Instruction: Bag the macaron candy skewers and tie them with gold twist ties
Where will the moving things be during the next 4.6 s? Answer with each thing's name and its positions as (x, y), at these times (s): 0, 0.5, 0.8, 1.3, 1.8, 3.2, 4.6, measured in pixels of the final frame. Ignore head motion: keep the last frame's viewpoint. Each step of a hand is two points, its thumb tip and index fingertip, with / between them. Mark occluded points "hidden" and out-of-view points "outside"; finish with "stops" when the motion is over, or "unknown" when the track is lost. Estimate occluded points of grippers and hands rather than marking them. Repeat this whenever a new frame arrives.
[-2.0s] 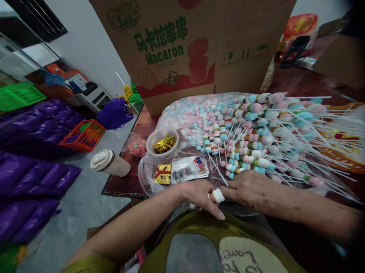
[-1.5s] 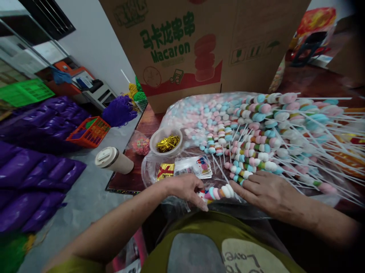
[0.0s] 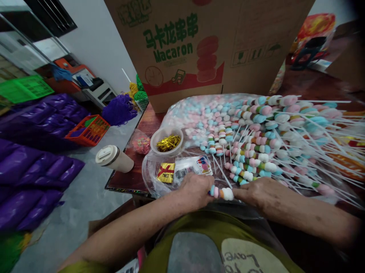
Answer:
pastel macaron candy skewer: (218, 193) (220, 193) (212, 187) (214, 181) (218, 185) (188, 185) (154, 179)
clear printed candy bag: (211, 192) (206, 189) (202, 188) (206, 184) (213, 184) (188, 188) (154, 185)
left hand: (216, 197)/(210, 189) (223, 204)/(224, 190) (207, 210)/(212, 193) (216, 202)/(207, 189) (217, 194)/(212, 186) (188, 177)/(187, 187) (153, 179)/(159, 186)
right hand: (246, 196)/(237, 201) (240, 197)/(232, 200) (237, 187)/(236, 194) (244, 179)/(233, 178) (244, 186)/(236, 192) (189, 181)/(194, 186) (155, 143)/(158, 142)

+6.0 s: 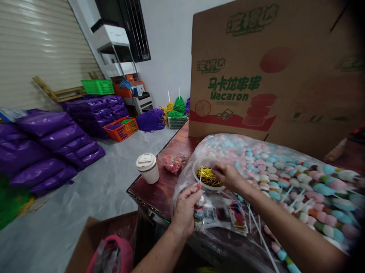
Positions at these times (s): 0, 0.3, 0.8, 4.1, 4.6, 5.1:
pastel macaron candy skewer: (198, 210) (217, 218) (228, 242) hidden hidden hidden
clear printed candy bag: (198, 217) (217, 227) (227, 249) hidden hidden hidden
gold twist tie: (213, 170) (238, 215) (227, 215) hidden hidden hidden
clear printed candy bag: (224, 215) (224, 215) (224, 215) (224, 215) (233, 219) (243, 229)
left hand: (204, 191)/(203, 191) (224, 201)/(223, 203) (235, 222)/(235, 225) (229, 211)/(229, 212) (231, 210)/(230, 210) (243, 232)/(237, 228)
right hand: (211, 174)/(212, 179) (242, 217)/(242, 226) (232, 218)/(236, 227) unknown

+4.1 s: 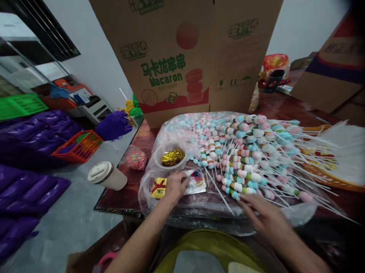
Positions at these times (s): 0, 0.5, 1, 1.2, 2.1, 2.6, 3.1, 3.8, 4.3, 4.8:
clear printed candy bag: (192, 181) (191, 183) (189, 187) (187, 183) (169, 178) (177, 179) (191, 192) (194, 207) (201, 206) (200, 209)
pastel macaron candy skewer: hidden hidden hidden hidden (210, 148) (213, 180) (209, 191) (202, 204) (207, 207) (202, 209)
left hand: (189, 180)/(189, 181) (191, 179)/(191, 178) (194, 191)/(191, 190) (186, 185)/(187, 191) (165, 185)/(171, 183) (171, 183)/(176, 183) (194, 199)/(195, 186) (201, 234)/(215, 204) (204, 225)/(203, 185) (210, 235)/(203, 218)

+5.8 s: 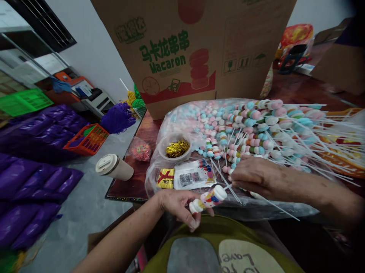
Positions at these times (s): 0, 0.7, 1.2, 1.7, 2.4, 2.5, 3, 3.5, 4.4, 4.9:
clear printed candy bag: (205, 201) (208, 198) (203, 191) (204, 201) (200, 202) (201, 205) (201, 193) (204, 193) (205, 198) (200, 198)
pastel macaron candy skewer: (206, 200) (209, 197) (206, 190) (206, 199) (202, 202) (202, 205) (203, 192) (206, 193) (207, 198) (200, 198)
left hand: (198, 232)/(212, 217) (211, 213)/(209, 203) (208, 206)/(205, 197) (214, 232)/(208, 213) (215, 232)/(212, 213) (221, 232)/(216, 215) (202, 201)/(206, 196) (211, 208)/(208, 190) (222, 209)/(219, 201) (206, 230)/(211, 216)
right hand: (232, 183)/(242, 190) (237, 191)/(247, 200) (228, 182)/(238, 188) (225, 182)/(234, 189) (223, 197)/(229, 201) (218, 199)/(219, 203) (223, 183)/(232, 190) (229, 188)/(238, 193) (216, 196)/(218, 199) (217, 187)/(225, 191)

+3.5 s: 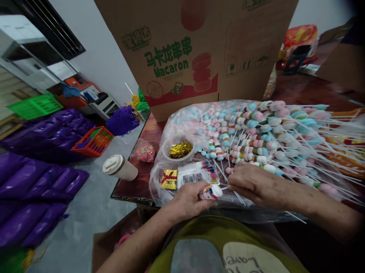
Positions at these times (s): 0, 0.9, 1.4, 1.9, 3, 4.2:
clear printed candy bag: (207, 193) (208, 198) (203, 198) (205, 188) (205, 193) (195, 203)
pastel macaron candy skewer: (209, 193) (210, 198) (203, 198) (207, 188) (206, 192) (195, 203)
left hand: (214, 207)/(211, 190) (225, 209)/(222, 201) (209, 228)/(214, 216) (209, 200)/(208, 193) (212, 213)/(209, 182) (205, 187)/(208, 191)
right hand: (231, 188)/(241, 193) (219, 195)/(221, 199) (219, 187)/(228, 190) (226, 183)/(238, 189) (221, 185)/(230, 190) (205, 177)/(198, 174)

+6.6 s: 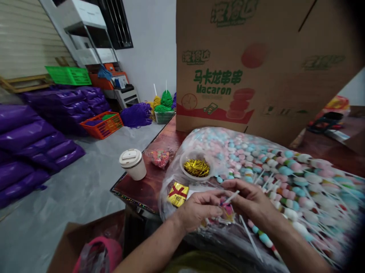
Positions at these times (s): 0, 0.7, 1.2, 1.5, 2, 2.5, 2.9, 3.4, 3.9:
clear printed candy bag: (220, 213) (211, 224) (211, 230) (225, 236) (223, 242) (222, 247) (234, 266) (243, 222) (234, 224)
pastel macaron candy skewer: (221, 212) (211, 221) (211, 229) (226, 235) (224, 241) (223, 246) (235, 264) (243, 222) (231, 225)
gold twist tie: (223, 192) (261, 195) (239, 215) (235, 223) (231, 219) (232, 227) (242, 244) hidden hidden
left hand: (223, 212)/(221, 212) (223, 208)/(217, 209) (223, 219)/(216, 219) (241, 224)/(235, 226) (236, 225)/(235, 230) (236, 224)/(228, 233) (242, 247)/(238, 247) (227, 205)/(219, 199) (216, 194)/(233, 207)
right hand: (226, 191)/(223, 188) (260, 199)/(253, 199) (240, 220)/(234, 224) (236, 226)/(236, 236) (235, 221)/(224, 199) (236, 227)/(243, 202) (244, 250)/(242, 260) (250, 230)/(244, 237) (233, 222)/(238, 236)

